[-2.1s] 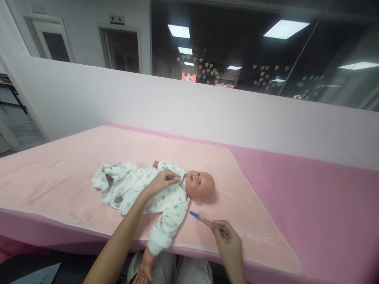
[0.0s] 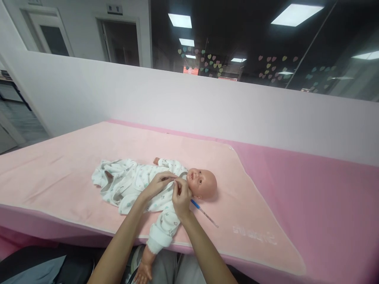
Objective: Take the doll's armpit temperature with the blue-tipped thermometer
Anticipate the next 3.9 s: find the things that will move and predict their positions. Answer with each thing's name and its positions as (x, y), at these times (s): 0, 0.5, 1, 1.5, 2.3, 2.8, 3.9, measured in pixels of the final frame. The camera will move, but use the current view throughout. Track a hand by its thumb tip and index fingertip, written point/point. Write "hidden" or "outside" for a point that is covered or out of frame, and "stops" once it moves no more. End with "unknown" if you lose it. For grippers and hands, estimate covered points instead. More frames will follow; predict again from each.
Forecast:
left hand: (175, 178)/(179, 178) (175, 178)/(178, 178) (174, 179)/(177, 176) (174, 178)/(177, 176) (174, 176)/(176, 174) (175, 180)/(177, 178) (164, 189)/(166, 182)
right hand: (177, 183)/(175, 180) (176, 182)/(173, 180) (176, 183)/(172, 175) (175, 183)/(172, 177) (176, 183)/(176, 176) (177, 183)/(174, 177) (167, 186)/(166, 185)

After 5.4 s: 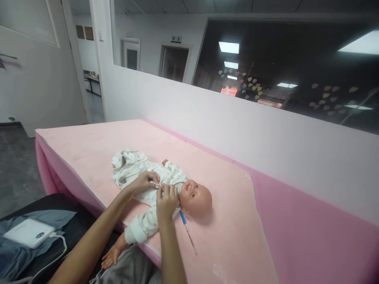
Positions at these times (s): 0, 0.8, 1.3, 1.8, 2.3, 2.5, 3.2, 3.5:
left hand: (162, 187)/(159, 186) (159, 179)/(164, 181) (146, 185)/(152, 181) (149, 185)/(154, 180) (148, 184)/(154, 178) stops
right hand: (163, 186)/(162, 186) (162, 184)/(165, 181) (148, 186)/(150, 179) (155, 182)/(157, 183) stops

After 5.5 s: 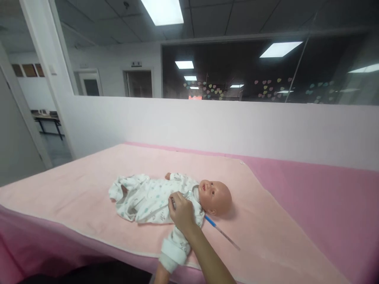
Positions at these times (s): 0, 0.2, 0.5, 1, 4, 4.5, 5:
right hand: (170, 198)/(169, 200) (171, 197)/(169, 200) (171, 197)/(168, 194) (170, 199)/(167, 194) (228, 228)/(236, 246) (222, 235)/(221, 239) (202, 203)/(202, 210)

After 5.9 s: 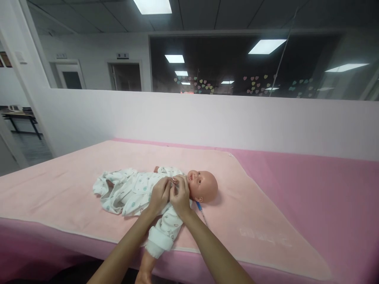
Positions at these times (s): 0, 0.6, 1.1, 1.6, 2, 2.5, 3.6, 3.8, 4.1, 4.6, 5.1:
left hand: (170, 182)/(173, 183) (171, 184)/(175, 182) (170, 182)/(172, 182) (170, 183)/(173, 184) (170, 185)/(172, 188) (171, 185)/(171, 190) (172, 187)/(174, 191) (171, 188)/(175, 189) (162, 188)/(166, 182) (163, 186)/(164, 186) (163, 186)/(164, 187)
right hand: (176, 184)/(172, 178) (177, 185)/(174, 176) (177, 183)/(173, 175) (177, 183)/(171, 176) (177, 183)/(172, 178) (177, 184)/(174, 177) (181, 181)/(179, 174) (180, 181)/(178, 175) (173, 191)/(167, 185) (173, 185)/(167, 184) (174, 185)/(168, 184)

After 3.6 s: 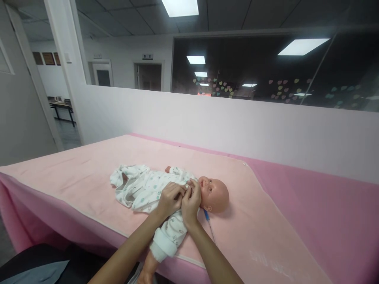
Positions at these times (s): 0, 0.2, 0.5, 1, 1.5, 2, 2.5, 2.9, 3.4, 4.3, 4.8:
white patterned baby onesie: (154, 192) (154, 192) (150, 191) (149, 192) (149, 192) (149, 191) (144, 192) (145, 191) stops
left hand: (182, 191)/(183, 196) (181, 192)/(184, 194) (172, 190)/(176, 185) (173, 188)/(174, 189) (173, 188)/(173, 190) (172, 188)/(173, 189) (172, 190)/(174, 188) (170, 189)/(173, 186) (169, 188)/(173, 188) (172, 190)/(175, 187) (172, 189)/(176, 184)
right hand: (191, 186)/(190, 179) (191, 187)/(189, 180) (183, 196)/(177, 188) (183, 189)/(177, 187) (184, 189)/(178, 188) (183, 189)/(178, 188) (182, 191)/(177, 188) (177, 190)/(174, 186) (175, 188)/(172, 186) (177, 188)/(174, 187) (178, 187)/(175, 187)

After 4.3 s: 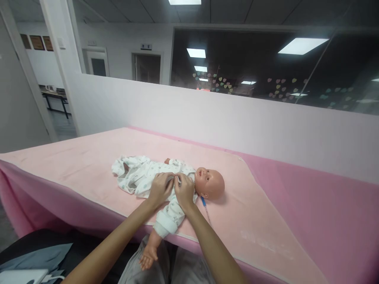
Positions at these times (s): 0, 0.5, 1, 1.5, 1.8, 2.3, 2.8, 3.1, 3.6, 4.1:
white patterned baby onesie: (149, 178) (148, 177) (148, 178) (148, 178) (160, 183) stops
left hand: (172, 179)/(175, 176) (173, 178)/(176, 174) (172, 178)/(177, 174) (172, 177)/(174, 175) (159, 177)/(161, 177) (158, 178)/(160, 177) (159, 180)/(161, 177) (158, 179)/(161, 177) (155, 177)/(159, 174) (157, 177)/(159, 175)

